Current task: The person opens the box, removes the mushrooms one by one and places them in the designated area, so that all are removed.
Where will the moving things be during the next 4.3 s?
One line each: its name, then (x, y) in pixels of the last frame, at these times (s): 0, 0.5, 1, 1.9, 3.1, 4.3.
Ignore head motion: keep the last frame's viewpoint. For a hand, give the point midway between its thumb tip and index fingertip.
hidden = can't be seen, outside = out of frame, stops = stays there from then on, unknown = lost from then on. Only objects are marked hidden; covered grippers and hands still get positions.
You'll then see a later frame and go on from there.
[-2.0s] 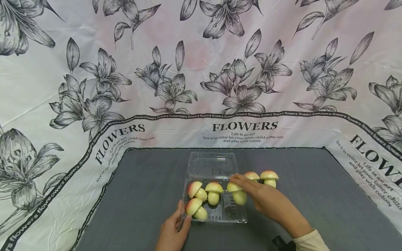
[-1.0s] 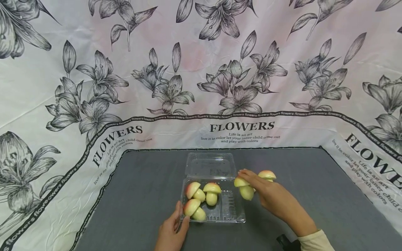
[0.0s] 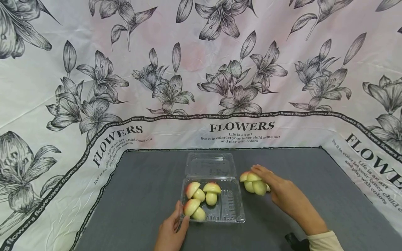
pale yellow toy mushroom: (258, 183) (265, 180) (272, 178) (282, 176) (287, 181) (285, 181)
right hand: (266, 177) (273, 173) (281, 173) (290, 172) (291, 175) (286, 175)

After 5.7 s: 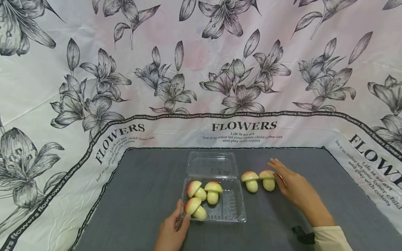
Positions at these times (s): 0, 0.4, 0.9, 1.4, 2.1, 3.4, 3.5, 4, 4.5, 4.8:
right hand: (272, 169) (252, 167) (227, 174) (218, 181) (214, 188) (215, 187) (215, 186) (217, 184) (220, 185) (222, 184)

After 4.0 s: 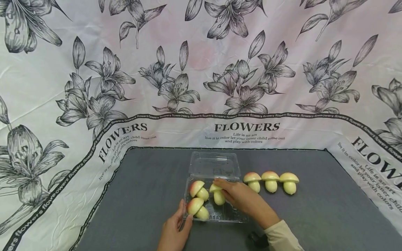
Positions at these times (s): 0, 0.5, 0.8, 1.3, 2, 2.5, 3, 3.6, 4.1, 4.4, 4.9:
pale yellow toy mushroom: (218, 193) (220, 192) (223, 191) (228, 189) (239, 185) (247, 185) (253, 188) (259, 192) (259, 196) (258, 199) (258, 202)
right hand: (220, 185) (223, 185) (225, 185) (231, 183) (242, 181) (250, 180) (256, 181) (263, 188) (261, 193) (261, 194) (259, 196)

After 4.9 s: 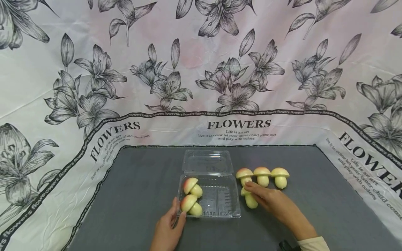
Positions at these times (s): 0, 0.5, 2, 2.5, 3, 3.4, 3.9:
right hand: (251, 191) (251, 191) (217, 186) (198, 195) (190, 202) stops

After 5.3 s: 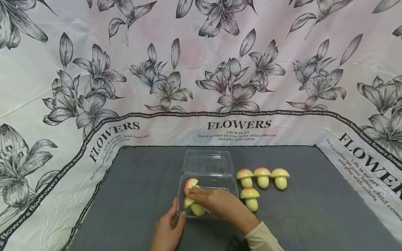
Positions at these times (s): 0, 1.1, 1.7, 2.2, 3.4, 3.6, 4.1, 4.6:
yellow toy mushroom with red-tinged cap: (195, 204) (204, 203) (212, 199) (221, 195) (246, 188) (251, 187) (261, 187) (267, 191)
right hand: (199, 197) (207, 196) (215, 192) (225, 188) (251, 183) (257, 181) (268, 182) (273, 184)

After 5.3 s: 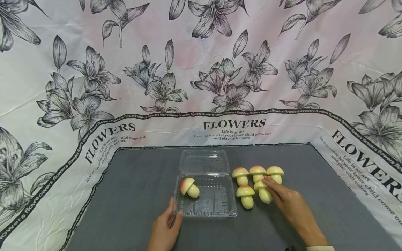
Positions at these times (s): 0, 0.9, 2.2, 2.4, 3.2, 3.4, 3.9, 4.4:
right hand: (267, 185) (265, 187) (267, 190) (266, 190) (244, 183) (234, 180) (211, 174) (200, 178)

